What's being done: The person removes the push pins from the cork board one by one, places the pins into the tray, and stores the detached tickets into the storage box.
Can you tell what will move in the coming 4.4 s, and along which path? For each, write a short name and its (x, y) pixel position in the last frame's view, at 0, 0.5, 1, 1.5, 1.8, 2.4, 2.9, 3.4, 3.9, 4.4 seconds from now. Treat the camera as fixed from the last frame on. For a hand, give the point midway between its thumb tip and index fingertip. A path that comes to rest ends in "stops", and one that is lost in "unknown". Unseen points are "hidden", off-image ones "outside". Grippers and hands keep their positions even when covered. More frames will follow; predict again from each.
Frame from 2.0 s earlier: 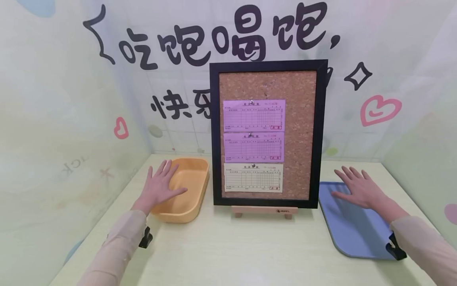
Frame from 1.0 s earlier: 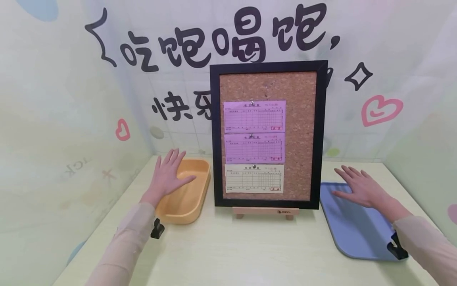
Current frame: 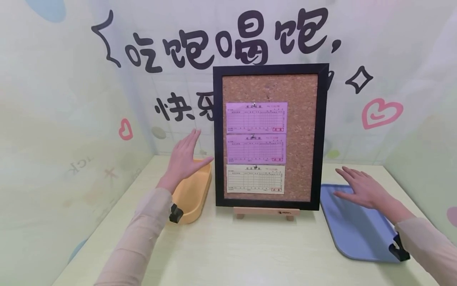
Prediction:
left hand: (200, 143) (210, 129) (216, 123) (218, 119) stops
right hand: (329, 183) (328, 181) (328, 179) (326, 167) (322, 161) (312, 147) (298, 135) (279, 122) (259, 117) (249, 106)

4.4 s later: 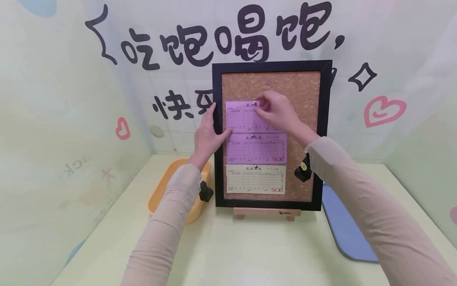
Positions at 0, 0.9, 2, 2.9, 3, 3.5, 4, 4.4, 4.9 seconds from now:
small push pin: (255, 102) (254, 102) (255, 102) (254, 102) (254, 102) (254, 103) (255, 103) (257, 104) (263, 115)
right hand: (250, 104) (249, 103) (249, 103) (251, 103) (250, 103) (250, 104) (250, 105) (252, 107) (258, 116)

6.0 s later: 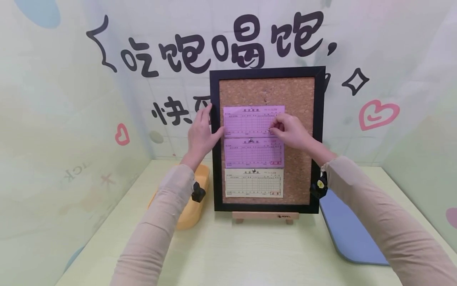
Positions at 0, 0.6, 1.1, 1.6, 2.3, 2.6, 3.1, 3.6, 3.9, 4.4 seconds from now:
left hand: (212, 115) (216, 114) (220, 115) (220, 115) (220, 114) (220, 114) (220, 117) (219, 123) (220, 126) (219, 127)

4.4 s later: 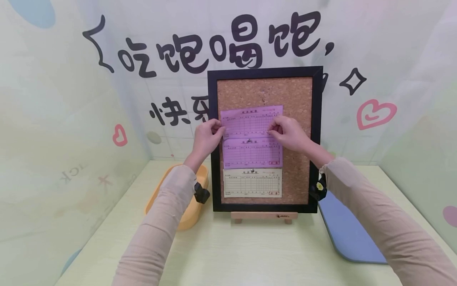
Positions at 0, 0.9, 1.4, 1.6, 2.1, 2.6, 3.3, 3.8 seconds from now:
purple paper ticket: (252, 122) (246, 122) (241, 123) (237, 123) (225, 125) (200, 128) (176, 151) (170, 170)
small push pin: (268, 131) (282, 138) (293, 148) (298, 151) (308, 160) (321, 169) (333, 189) (332, 201)
left hand: (217, 128) (212, 127) (208, 131) (204, 132) (192, 135) (168, 142) (147, 166) (142, 184)
right hand: (263, 132) (276, 139) (288, 149) (292, 153) (302, 161) (315, 171) (327, 189) (324, 202)

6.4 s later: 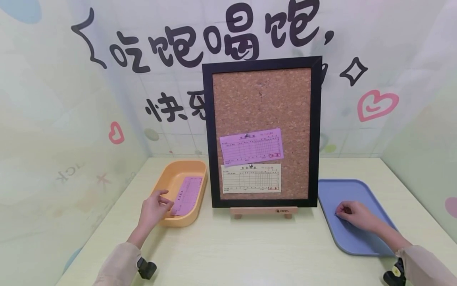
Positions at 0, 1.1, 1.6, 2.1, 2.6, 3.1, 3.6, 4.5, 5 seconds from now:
left hand: (164, 197) (179, 181) (199, 163) (207, 155) (212, 149) stops
right hand: (329, 214) (328, 204) (327, 197) (318, 184) (298, 176) (277, 162) (262, 153) (244, 137) (241, 135)

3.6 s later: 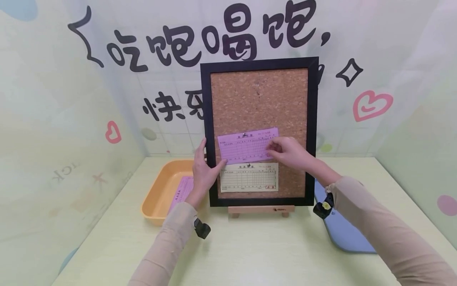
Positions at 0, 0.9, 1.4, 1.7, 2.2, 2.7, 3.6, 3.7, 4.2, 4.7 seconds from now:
small push pin: (244, 134) (244, 134) (245, 135) (244, 135) (244, 135) (244, 136) (250, 139) (252, 140) (261, 142) (263, 143)
right hand: (260, 152) (241, 136) (239, 135) (239, 135) (239, 136) (238, 138) (244, 140) (245, 141) (254, 143) (257, 146)

